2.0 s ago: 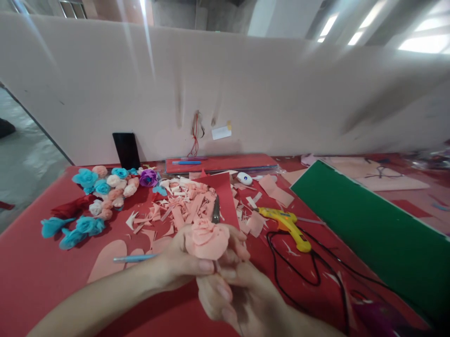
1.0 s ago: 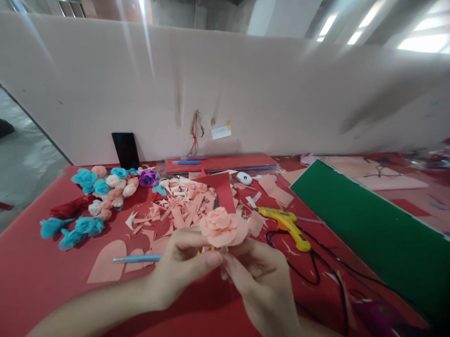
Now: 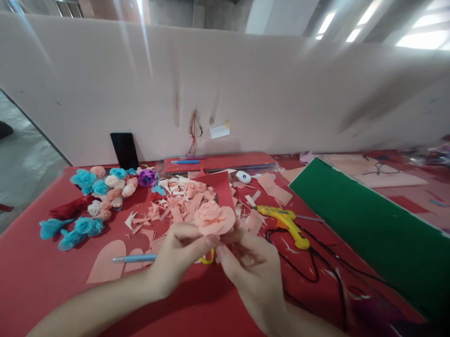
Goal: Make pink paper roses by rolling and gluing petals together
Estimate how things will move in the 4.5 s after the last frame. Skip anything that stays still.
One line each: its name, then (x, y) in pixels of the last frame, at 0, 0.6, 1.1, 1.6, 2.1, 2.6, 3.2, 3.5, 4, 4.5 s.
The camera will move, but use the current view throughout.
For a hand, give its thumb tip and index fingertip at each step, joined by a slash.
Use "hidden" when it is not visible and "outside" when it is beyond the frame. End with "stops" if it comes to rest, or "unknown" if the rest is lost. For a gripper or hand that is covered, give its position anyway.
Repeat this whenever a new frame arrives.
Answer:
pink paper rose: (214, 219) (199, 204) (204, 211) (220, 230) (214, 242) (182, 201) (193, 199) (200, 205) (205, 224) (220, 229)
left hand: (214, 236)/(219, 259) (210, 220)/(217, 232) (211, 229)/(216, 253) (217, 230)/(226, 229) (216, 230)/(219, 231) (199, 208)/(195, 209) (208, 212)/(203, 212) (222, 225)/(207, 223) (222, 239)/(209, 227) (203, 222)/(220, 209)
right hand: (216, 242)/(210, 254) (208, 235)/(205, 250) (207, 235)/(198, 244) (210, 228)/(204, 236) (213, 218)/(202, 210) (227, 205)/(223, 208) (214, 224)/(206, 228) (212, 229)/(205, 236) (214, 229)/(201, 234) (220, 218)/(208, 223)

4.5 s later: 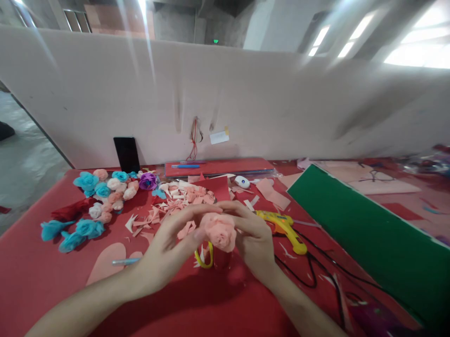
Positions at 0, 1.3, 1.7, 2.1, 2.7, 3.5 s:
pink paper rose: (219, 231) (214, 229) (199, 231) (119, 229) (138, 295) (60, 216)
left hand: (204, 225)/(220, 212) (210, 225)/(224, 210) (196, 231)/(203, 219) (111, 225)/(122, 220) (128, 296)/(148, 280) (61, 210)/(67, 213)
right hand: (220, 221)/(208, 226) (216, 222)/(206, 223) (207, 225)/(197, 218) (201, 230)/(194, 229) (188, 268)/(188, 286) (169, 274)/(169, 288)

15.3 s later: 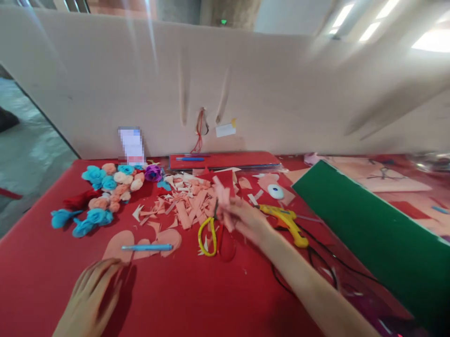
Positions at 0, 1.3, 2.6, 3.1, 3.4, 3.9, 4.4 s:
bunch of pink paper strips: (224, 201) (157, 286) hidden hidden hidden (163, 287) (163, 287)
stack of pink paper petals: hidden hidden hidden hidden (255, 168) (176, 256) (171, 272)
left hand: (118, 288)/(125, 269) (154, 287)/(163, 280) unknown
right hand: (215, 202)/(211, 205) (155, 292)/(156, 297) (236, 176)/(234, 174) unknown

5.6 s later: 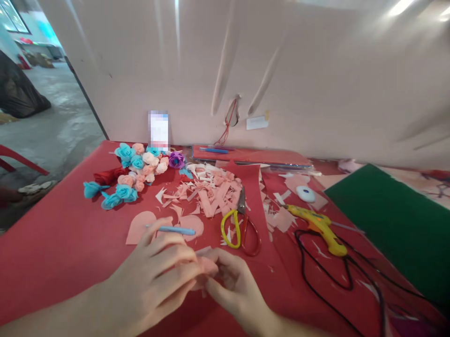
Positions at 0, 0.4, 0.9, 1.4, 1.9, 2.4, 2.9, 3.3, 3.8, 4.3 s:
stack of pink paper petals: (205, 267) (200, 268) (197, 266) (213, 224) (211, 224) (199, 230) (198, 218) (200, 216) (206, 215) (193, 227)
light blue pen: (176, 229) (176, 229) (176, 229) (176, 229) (176, 229) (176, 229) (176, 229) (176, 229) (176, 228) (166, 213)
left hand: (183, 272)/(211, 269) (188, 266)/(198, 267) (191, 264)/(189, 266) (160, 267)/(151, 267) (151, 266)/(147, 266) (197, 223)/(194, 225) (187, 217)/(186, 218) (159, 227)/(163, 225) (156, 225)/(164, 225) (147, 224)/(153, 223)
right hand: (197, 276)/(203, 277) (197, 273)/(200, 282) (196, 269)/(196, 277) (218, 224)/(219, 232) (216, 222)/(217, 231) (206, 224)/(206, 232) (203, 211)/(198, 218) (204, 208)/(204, 213) (209, 207)/(208, 211) (190, 217)/(192, 219)

